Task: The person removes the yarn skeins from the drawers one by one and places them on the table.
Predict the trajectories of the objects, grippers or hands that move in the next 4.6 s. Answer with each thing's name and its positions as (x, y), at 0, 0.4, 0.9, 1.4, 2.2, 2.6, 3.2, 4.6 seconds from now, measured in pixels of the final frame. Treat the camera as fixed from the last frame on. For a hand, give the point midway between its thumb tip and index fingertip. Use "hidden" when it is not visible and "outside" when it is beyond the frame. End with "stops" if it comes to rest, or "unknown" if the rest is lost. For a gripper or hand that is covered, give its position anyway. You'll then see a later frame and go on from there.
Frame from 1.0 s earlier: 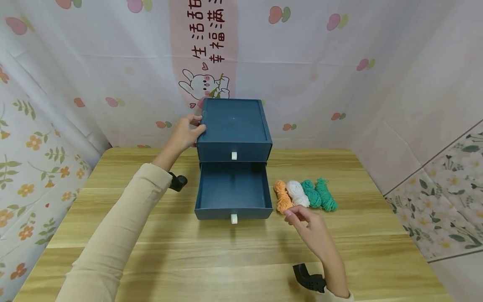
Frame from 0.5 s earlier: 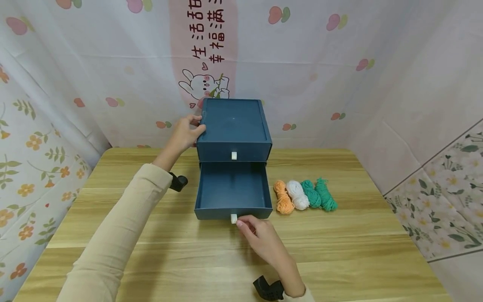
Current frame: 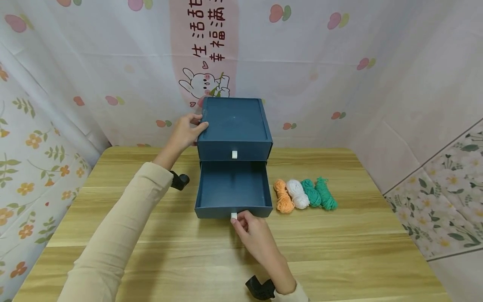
blue plastic drawer with white tab: (233, 194) (234, 192) (233, 184) (233, 174) (232, 169) stops
blue plastic drawer with white tab: hidden hidden hidden hidden (230, 183) (230, 183) (232, 183) (232, 203)
right hand: (236, 222) (237, 219) (236, 203) (237, 183) (235, 175) (238, 187) (233, 189) (233, 231)

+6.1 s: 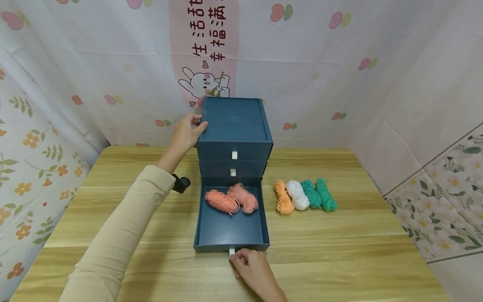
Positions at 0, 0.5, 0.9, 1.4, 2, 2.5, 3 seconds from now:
right hand: (232, 263) (233, 264) (242, 255) (231, 199) (225, 206) (222, 211) (228, 207)

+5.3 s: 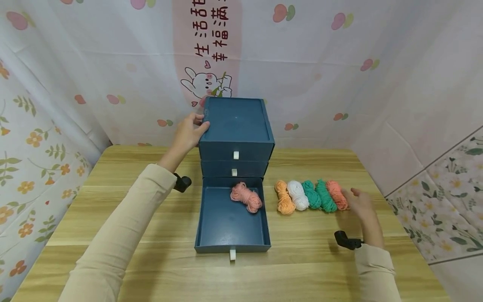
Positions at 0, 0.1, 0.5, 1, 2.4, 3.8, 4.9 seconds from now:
light pink yarn skein: (246, 196) (246, 196) (246, 196) (244, 195) (245, 194) (358, 189) (353, 195)

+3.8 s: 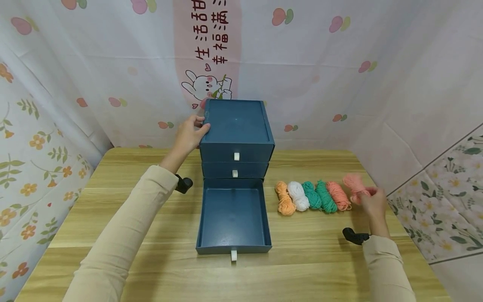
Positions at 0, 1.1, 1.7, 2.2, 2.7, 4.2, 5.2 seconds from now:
blue plastic drawer with white tab: (234, 221) (234, 221) (234, 221) (234, 221) (234, 220) (233, 206) (234, 201)
right hand: (367, 192) (364, 192) (296, 231) (245, 270) (236, 269) (233, 239) (234, 225)

